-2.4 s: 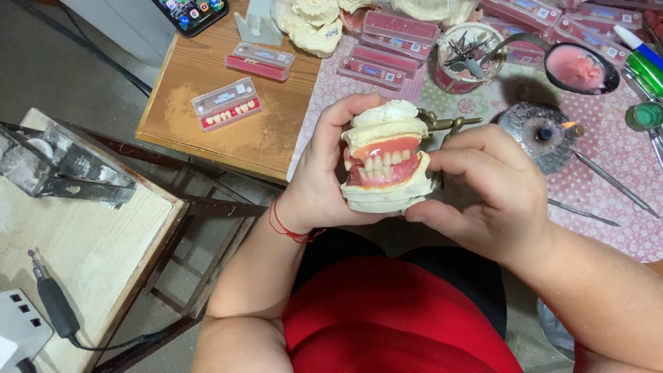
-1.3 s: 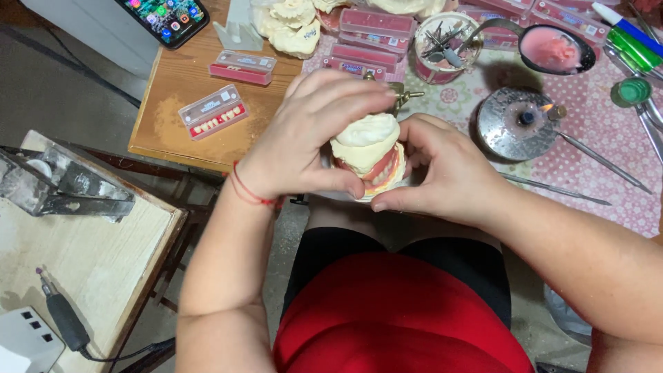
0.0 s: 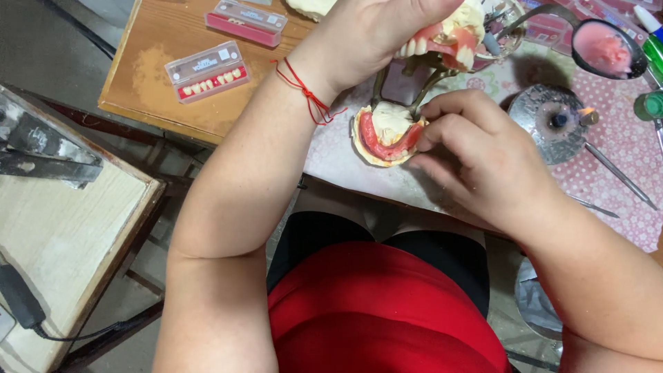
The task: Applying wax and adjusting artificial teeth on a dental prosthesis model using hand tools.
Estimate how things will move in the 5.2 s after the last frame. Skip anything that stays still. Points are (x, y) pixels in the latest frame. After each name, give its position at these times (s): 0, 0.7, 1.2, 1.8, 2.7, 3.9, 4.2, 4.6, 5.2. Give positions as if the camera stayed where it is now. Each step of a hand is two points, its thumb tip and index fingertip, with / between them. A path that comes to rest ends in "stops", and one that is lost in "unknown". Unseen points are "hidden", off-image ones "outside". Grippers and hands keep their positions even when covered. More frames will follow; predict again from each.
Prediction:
plaster denture model on brass articulator: (406, 98) (408, 102) (421, 135) (415, 138) (219, 135) (443, 143) (440, 142) (438, 137) (437, 135)
metal wax spatula with thick handle: (621, 175) (621, 175) (621, 175) (621, 175) (621, 175) outside (652, 165) outside outside
left hand: outside/(427, 11) (364, 8)/outside (429, 151)/(427, 70) (406, 220)/(421, 70) (279, 240)/(98, 8) (450, 208)/(431, 95) (446, 200)/(427, 97) (444, 198)/(425, 93) (443, 195)/(422, 88)
right hand: (413, 159)/(426, 144) (411, 199)/(426, 117) (422, 191)/(424, 132) (433, 195)/(434, 138) (282, 251)/(273, 247) outside outside/(645, 151) outside outside

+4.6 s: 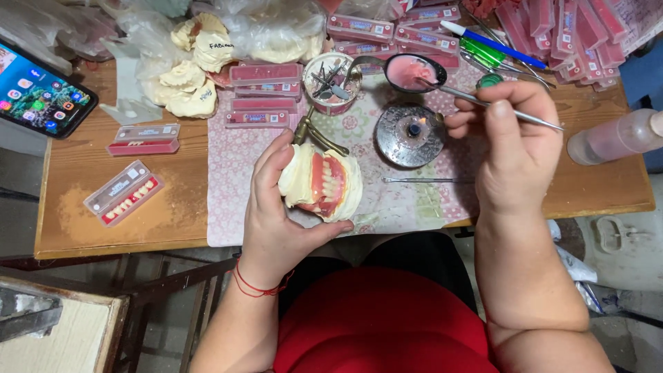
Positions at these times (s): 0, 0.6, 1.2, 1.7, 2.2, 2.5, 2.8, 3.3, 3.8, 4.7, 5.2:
metal wax spatula with thick handle: (493, 106) (481, 98) (484, 119) (481, 121) (425, 164) (421, 172) (425, 172) (435, 161) (486, 134) (489, 137) (422, 192)
right hand: (494, 99)/(489, 95) (490, 90)/(475, 84) (504, 106)/(482, 112) (508, 106)/(486, 114) (445, 153)/(428, 159) (434, 167)/(422, 163) (435, 168)/(425, 165) (444, 157)/(429, 154) (489, 119)/(480, 127) (492, 124)/(480, 132) (429, 194)/(418, 185)

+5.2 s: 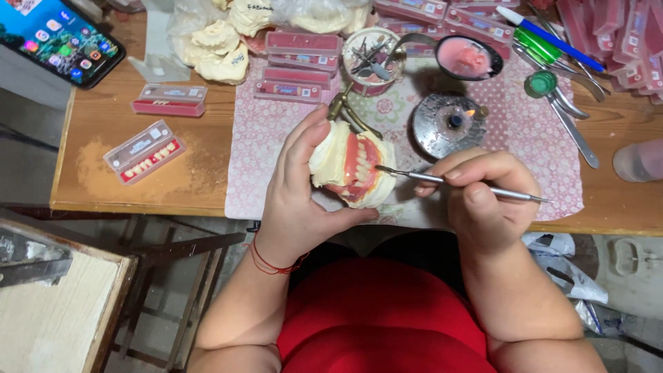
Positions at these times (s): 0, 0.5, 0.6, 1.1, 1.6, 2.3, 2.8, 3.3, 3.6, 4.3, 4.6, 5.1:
metal wax spatula with thick handle: (462, 184) (456, 187) (459, 185) (458, 186) (458, 186) (454, 188) (455, 191) (455, 192) (456, 190) (455, 220) (450, 239) (445, 235)
right hand: (470, 188)/(455, 178) (461, 192)/(450, 183) (465, 191)/(454, 179) (465, 191)/(453, 182) (461, 190)/(449, 180) (457, 192)/(444, 184) (461, 196)/(447, 188) (463, 199)/(446, 191) (463, 198)/(446, 185) (436, 222)/(430, 199) (431, 239)/(423, 216) (431, 232)/(422, 214)

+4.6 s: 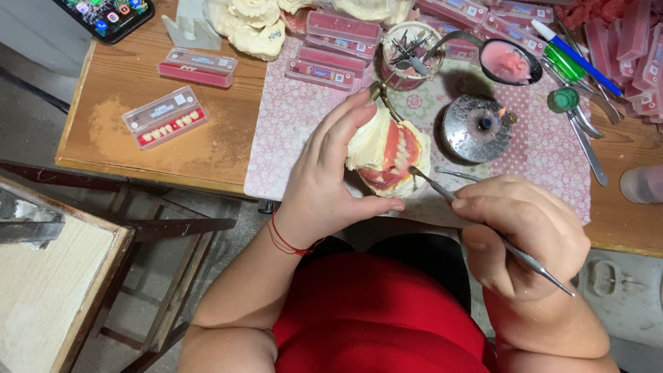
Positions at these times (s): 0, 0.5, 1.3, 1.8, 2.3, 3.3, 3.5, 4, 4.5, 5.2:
metal wax spatula with thick handle: (492, 232) (484, 229) (590, 110) (580, 113) (573, 98) (559, 127) (523, 150) (501, 159) (497, 158) (494, 180)
right hand: (476, 230)/(461, 209) (473, 224)/(459, 208) (609, 103)/(585, 102) (590, 107)/(569, 102) (601, 92)/(567, 84) (586, 115)/(564, 120) (556, 137)/(529, 143) (517, 153)/(498, 152) (510, 151)/(493, 150) (499, 178)/(487, 170)

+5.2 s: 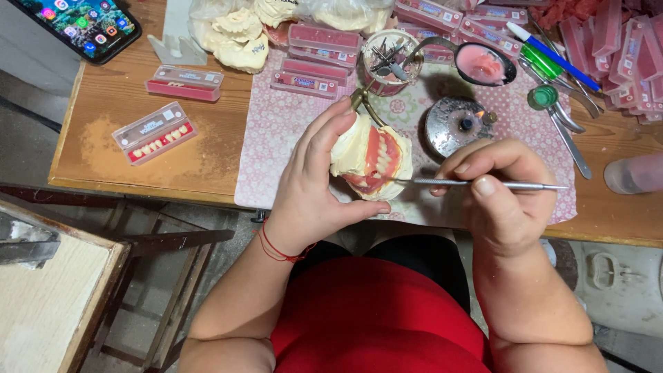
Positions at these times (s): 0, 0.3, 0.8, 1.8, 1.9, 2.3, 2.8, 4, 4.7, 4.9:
metal wax spatula with thick handle: (474, 183) (472, 181) (480, 166) (596, 134) (597, 139) (615, 136) hidden hidden hidden hidden
right hand: (479, 181)/(468, 173) (480, 180)/(469, 172) (487, 162)/(476, 156) (589, 132)/(580, 122) (587, 140)/(586, 131) (621, 150)/(607, 138) (560, 146)/(569, 127) (490, 143)/(497, 140) (476, 148)/(489, 145) (478, 147)/(491, 145)

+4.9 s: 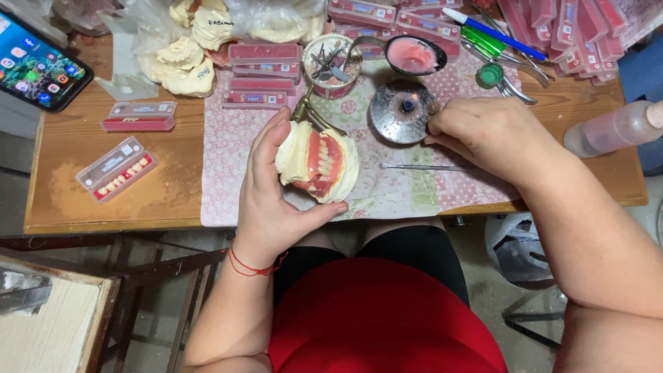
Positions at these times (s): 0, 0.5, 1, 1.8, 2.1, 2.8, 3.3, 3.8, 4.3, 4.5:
round metal alcohol burner: (403, 113) (403, 113) (403, 113) (403, 113) (403, 113) (413, 129) (425, 126) (416, 120) stops
right hand: (429, 137)/(440, 133) (419, 143)/(423, 131) (442, 134)/(465, 128) (475, 5)/outside (392, 157)/(440, 82) (397, 176)/(451, 107) (418, 172)/(461, 106) (442, 158)/(464, 83) (426, 151)/(437, 139) (425, 153)/(442, 148)

